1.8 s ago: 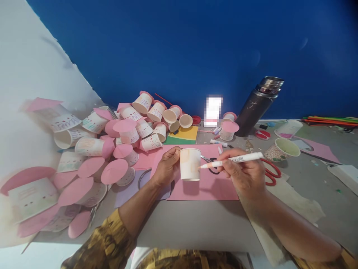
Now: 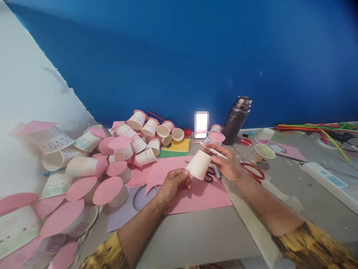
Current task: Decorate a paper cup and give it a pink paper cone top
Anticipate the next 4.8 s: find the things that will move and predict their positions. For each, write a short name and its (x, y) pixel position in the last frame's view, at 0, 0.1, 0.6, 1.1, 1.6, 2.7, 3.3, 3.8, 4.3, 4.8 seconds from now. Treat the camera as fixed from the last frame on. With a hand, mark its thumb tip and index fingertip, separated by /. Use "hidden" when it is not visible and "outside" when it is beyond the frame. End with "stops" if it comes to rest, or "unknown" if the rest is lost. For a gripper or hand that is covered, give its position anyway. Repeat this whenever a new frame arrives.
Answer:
white paper cup: (199, 165) (200, 167) (191, 164) (189, 164) (190, 164) stops
white acrylic marker with peach tip: (213, 151) (211, 152) (222, 149) (218, 165) (216, 166) (223, 161) (222, 161) (220, 162) (222, 161) (219, 163)
left hand: (189, 170)/(187, 180) (186, 168)/(188, 173) (188, 173)/(194, 165) (191, 174)/(194, 164) (192, 174)/(195, 165) (187, 173)/(192, 165) (189, 174)/(194, 166) stops
right hand: (210, 158)/(205, 146) (211, 158)/(205, 147) (217, 150)/(211, 145) (208, 166)/(205, 161) (207, 164)/(204, 162) (213, 160)/(211, 158) (212, 159)/(209, 158) (211, 161)/(209, 160) (212, 160)/(209, 159) (210, 161)/(208, 162)

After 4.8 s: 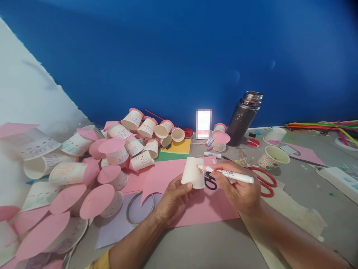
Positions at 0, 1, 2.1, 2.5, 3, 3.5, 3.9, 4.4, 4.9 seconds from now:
white paper cup: (193, 172) (193, 172) (193, 173) (192, 173) (194, 173) (194, 173) (191, 171) (199, 180) (197, 170)
white acrylic marker with peach tip: (227, 173) (234, 167) (227, 177) (233, 172) (228, 176) (227, 176) (236, 164) (219, 164) (220, 158)
left hand: (193, 184)/(198, 173) (189, 182)/(196, 174) (189, 182)/(196, 173) (188, 182)/(196, 173) (193, 184)/(198, 174) (190, 182)/(196, 174) (183, 177)/(196, 175) (187, 177)/(205, 181) (187, 177)/(188, 179)
right hand: (215, 170)/(212, 171) (220, 166)/(218, 165) (214, 175)/(212, 174) (220, 170)/(217, 170) (215, 173)/(212, 174) (216, 173)/(211, 175) (223, 163)/(220, 159) (210, 170)/(205, 156) (212, 165)/(210, 148)

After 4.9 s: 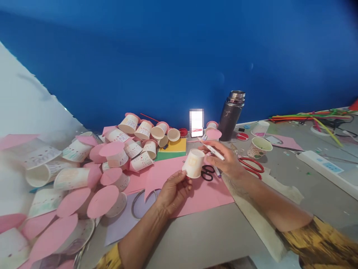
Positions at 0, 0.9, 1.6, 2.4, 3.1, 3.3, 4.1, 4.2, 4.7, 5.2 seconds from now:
white paper cup: (194, 164) (177, 154) (177, 155) (179, 157) (185, 161) (184, 166) (179, 166) stops
white acrylic marker with peach tip: (211, 149) (192, 186) stops
white marker with purple end: (216, 170) hidden (215, 167) (206, 152) (195, 148) (193, 156) (206, 170) (203, 173) stops
left hand: (186, 172)/(186, 173) (170, 164)/(173, 161) (170, 163)/(172, 164) (172, 165)/(175, 162) (178, 171)/(169, 151) (185, 180)/(178, 149) (178, 180)/(177, 154) stops
right hand: (206, 157)/(203, 143) (204, 167)/(199, 166) (212, 162)/(210, 157) (204, 166)/(200, 145) (193, 172)/(187, 146) (192, 179)/(184, 153) (197, 170)/(196, 170) (195, 173)/(194, 174) (192, 175)/(191, 176) (196, 172)/(193, 173)

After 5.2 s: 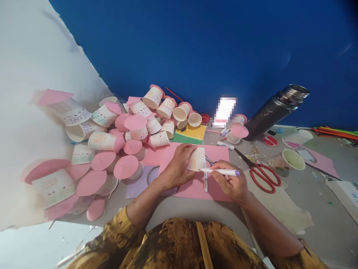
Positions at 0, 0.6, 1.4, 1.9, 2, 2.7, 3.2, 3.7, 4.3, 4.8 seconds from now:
white paper cup: (197, 159) (197, 162) (198, 161) (201, 159) (201, 158) (202, 157) (200, 156) (206, 160) (202, 159) (202, 160)
white marker with purple end: (220, 172) (219, 175) (225, 170) (232, 168) (234, 166) (238, 165) (238, 167) (224, 157) (239, 164) (229, 171)
left hand: (192, 171)/(198, 148) (195, 173)/(200, 151) (194, 171)/(199, 150) (196, 171)/(198, 148) (198, 171)/(198, 148) (198, 171)/(196, 147) (197, 171)/(195, 144) (202, 176)/(204, 149) (198, 174)/(199, 146) (198, 175)/(201, 149)
right hand: (214, 170)/(211, 170) (210, 174)/(208, 175) (218, 169)/(216, 171) (226, 166)/(222, 170) (227, 165)/(223, 169) (232, 164)/(228, 165) (233, 163)/(228, 167) (211, 177)/(217, 148) (227, 167)/(225, 157) (221, 171)/(218, 171)

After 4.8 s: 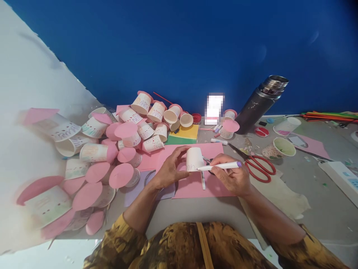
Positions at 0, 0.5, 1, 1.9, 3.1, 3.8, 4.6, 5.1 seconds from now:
white marker with purple end: (220, 167) (222, 162) (224, 159) (233, 156) (221, 150) (219, 152) (220, 166) (225, 162)
right hand: (212, 167)/(210, 168) (215, 164)/(212, 165) (219, 160)/(216, 164) (227, 155)/(223, 158) (211, 167)/(214, 145) (210, 169)/(213, 145) (213, 166)/(208, 167) (218, 162)/(213, 165)

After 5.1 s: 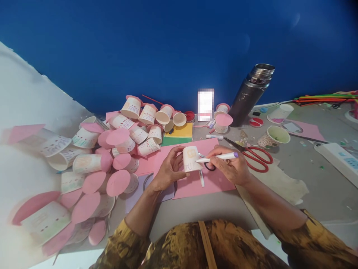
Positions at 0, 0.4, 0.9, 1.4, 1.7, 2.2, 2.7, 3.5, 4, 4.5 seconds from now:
white paper cup: (191, 158) (192, 158) (193, 159) (196, 164) (191, 159) (186, 160) (187, 160) (188, 162) (191, 167) (190, 168)
white marker with purple end: (218, 158) (221, 157) (226, 142) (208, 152) (212, 148) (214, 164) (215, 162) (211, 166) (207, 170) (206, 172)
left hand: (191, 176)/(185, 151) (190, 176)/(184, 150) (192, 175)/(188, 149) (198, 181)/(187, 145) (193, 173)/(185, 149) (190, 170)/(183, 148) (190, 172)/(185, 149) (193, 171)/(189, 150) (197, 174)/(191, 151) (199, 176)/(188, 148)
right hand: (212, 158)/(207, 162) (215, 156)/(211, 161) (218, 145)/(214, 138) (203, 177)/(199, 148) (205, 167)/(205, 141) (208, 165)/(205, 165) (210, 163)/(207, 164) (206, 167)/(202, 167) (201, 173)/(198, 172) (201, 174)/(198, 175)

